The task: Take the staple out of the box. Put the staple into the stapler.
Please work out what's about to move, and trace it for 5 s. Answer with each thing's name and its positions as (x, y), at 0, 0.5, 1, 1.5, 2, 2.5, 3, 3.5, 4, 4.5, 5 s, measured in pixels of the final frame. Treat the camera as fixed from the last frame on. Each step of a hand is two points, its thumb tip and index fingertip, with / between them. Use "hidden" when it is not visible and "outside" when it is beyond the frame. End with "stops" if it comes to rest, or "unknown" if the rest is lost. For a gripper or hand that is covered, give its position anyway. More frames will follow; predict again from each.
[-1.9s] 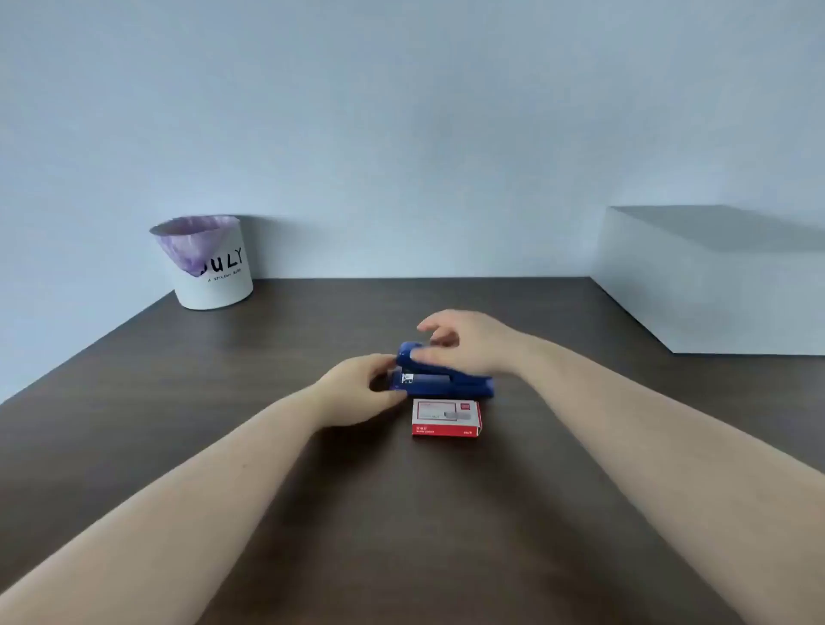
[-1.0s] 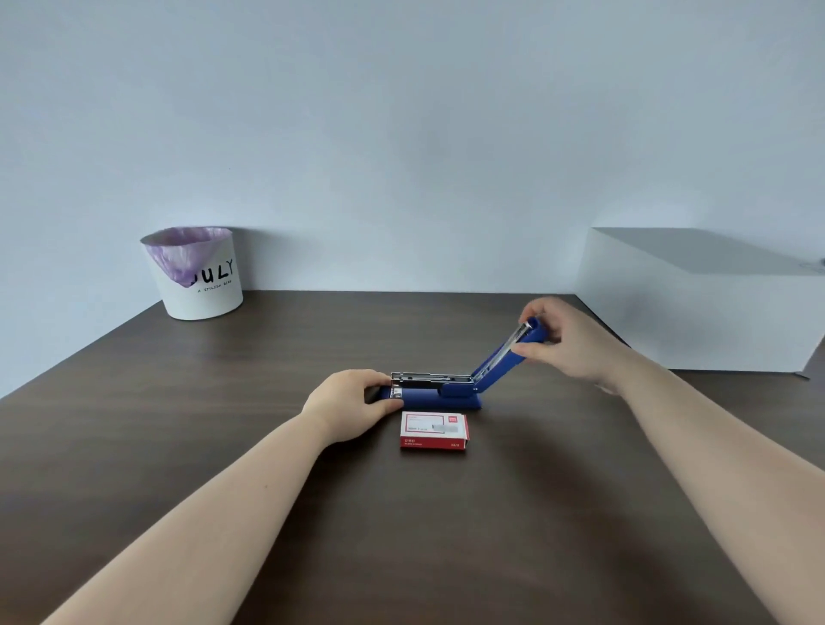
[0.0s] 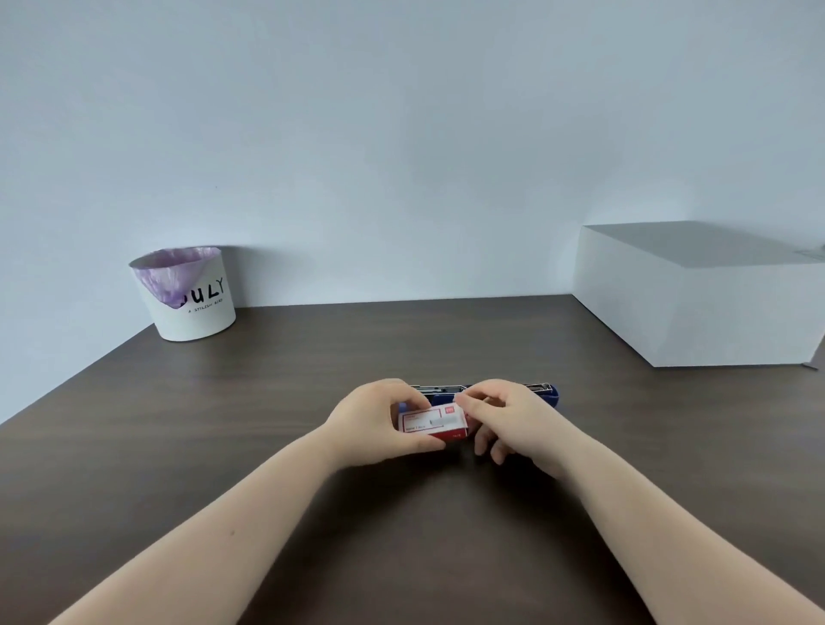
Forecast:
red and white staple box: (433, 423) (435, 415) (419, 423) (406, 435) (407, 441) (406, 436) (406, 431) (405, 425) (401, 415) (414, 422) (418, 421)
small silver strip of staples: hidden hidden hidden (438, 438) (440, 442) (462, 391) (510, 363) hidden hidden hidden hidden
left hand: (442, 443)/(434, 412) (441, 437)/(434, 406) (425, 442)/(420, 410) (410, 456)/(405, 422) (411, 459)/(408, 426) (410, 456)/(406, 424) (406, 449)/(405, 415) (405, 443)/(404, 410) (404, 436)/(400, 404) (417, 442)/(413, 408) (420, 441)/(417, 408)
right hand: (457, 398)/(453, 409) (467, 412)/(448, 398) (468, 423)/(461, 414) (479, 430)/(472, 420) (438, 438)/(438, 436) (480, 383)/(475, 392) (513, 379)/(495, 350) (482, 386)/(482, 399) (478, 392)/(467, 402) (459, 399)/(451, 402) (457, 413)/(450, 408)

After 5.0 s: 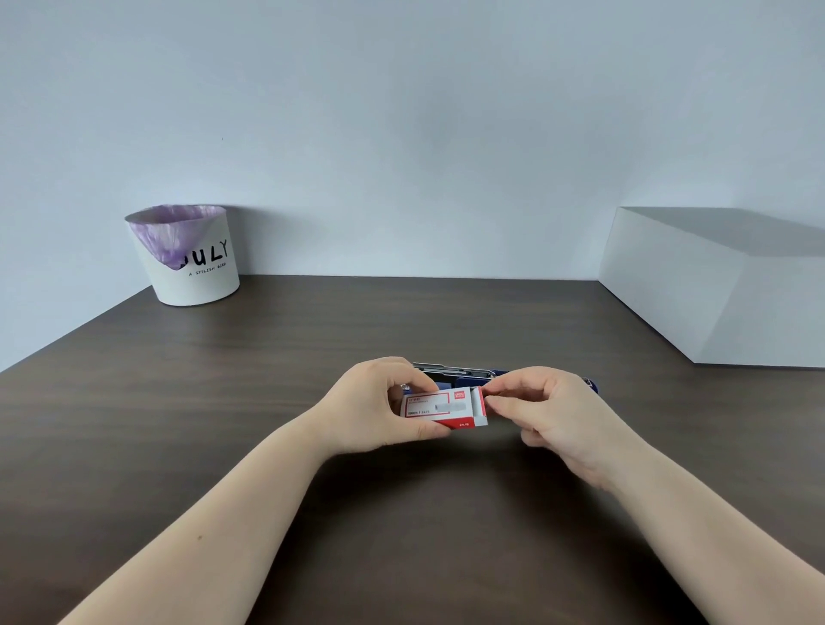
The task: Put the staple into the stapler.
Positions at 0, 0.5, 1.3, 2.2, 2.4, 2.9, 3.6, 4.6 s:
blue stapler: (463, 378) (463, 378) (463, 378) (463, 378) (445, 379) (441, 380) (436, 380) (431, 380)
red and white staple box: (440, 407) (441, 433) stops
small silver strip of staples: hidden hidden (458, 380) (455, 358) (450, 366) (442, 367) stops
left hand: (446, 430)/(442, 393) (449, 458)/(444, 414) (463, 396)/(459, 372) (418, 399)/(406, 345) (417, 400)/(418, 364) stops
right hand: (486, 401)/(479, 395) (496, 405)/(472, 380) (463, 352)/(439, 348) (464, 354)/(457, 360) (457, 357)/(452, 368) (453, 358)/(448, 370) (452, 358)/(436, 355) (449, 360)/(434, 358)

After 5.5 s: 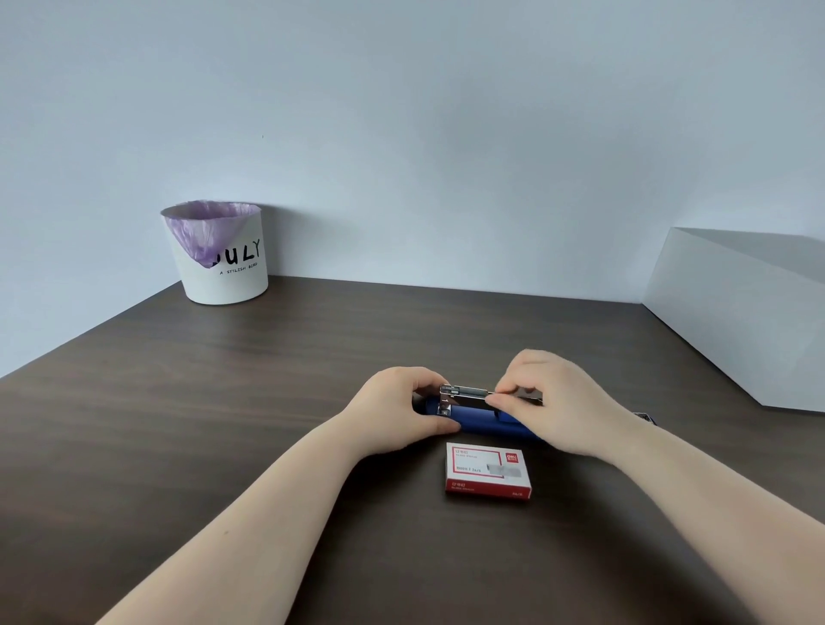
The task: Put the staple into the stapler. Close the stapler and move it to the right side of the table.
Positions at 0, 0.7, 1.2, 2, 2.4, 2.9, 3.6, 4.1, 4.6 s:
blue stapler: (486, 415) (503, 416) (507, 421) (488, 421) (483, 412) (506, 401) (638, 321) (645, 307) (645, 304)
left hand: (460, 423)/(458, 395) (460, 432)/(452, 404) (458, 434)/(449, 412) (456, 434)/(450, 410) (451, 439)/(449, 402) (421, 366)/(421, 373) (520, 325)/(515, 333) (532, 323)/(526, 329) (533, 324)/(529, 329)
right hand: (487, 398)/(493, 403) (526, 433)/(520, 393) (591, 448)/(588, 419) (464, 396)/(453, 375) (495, 414)/(488, 390) (539, 398)/(535, 393) (658, 326)/(663, 337) (669, 315)/(667, 315) (662, 306)/(671, 308)

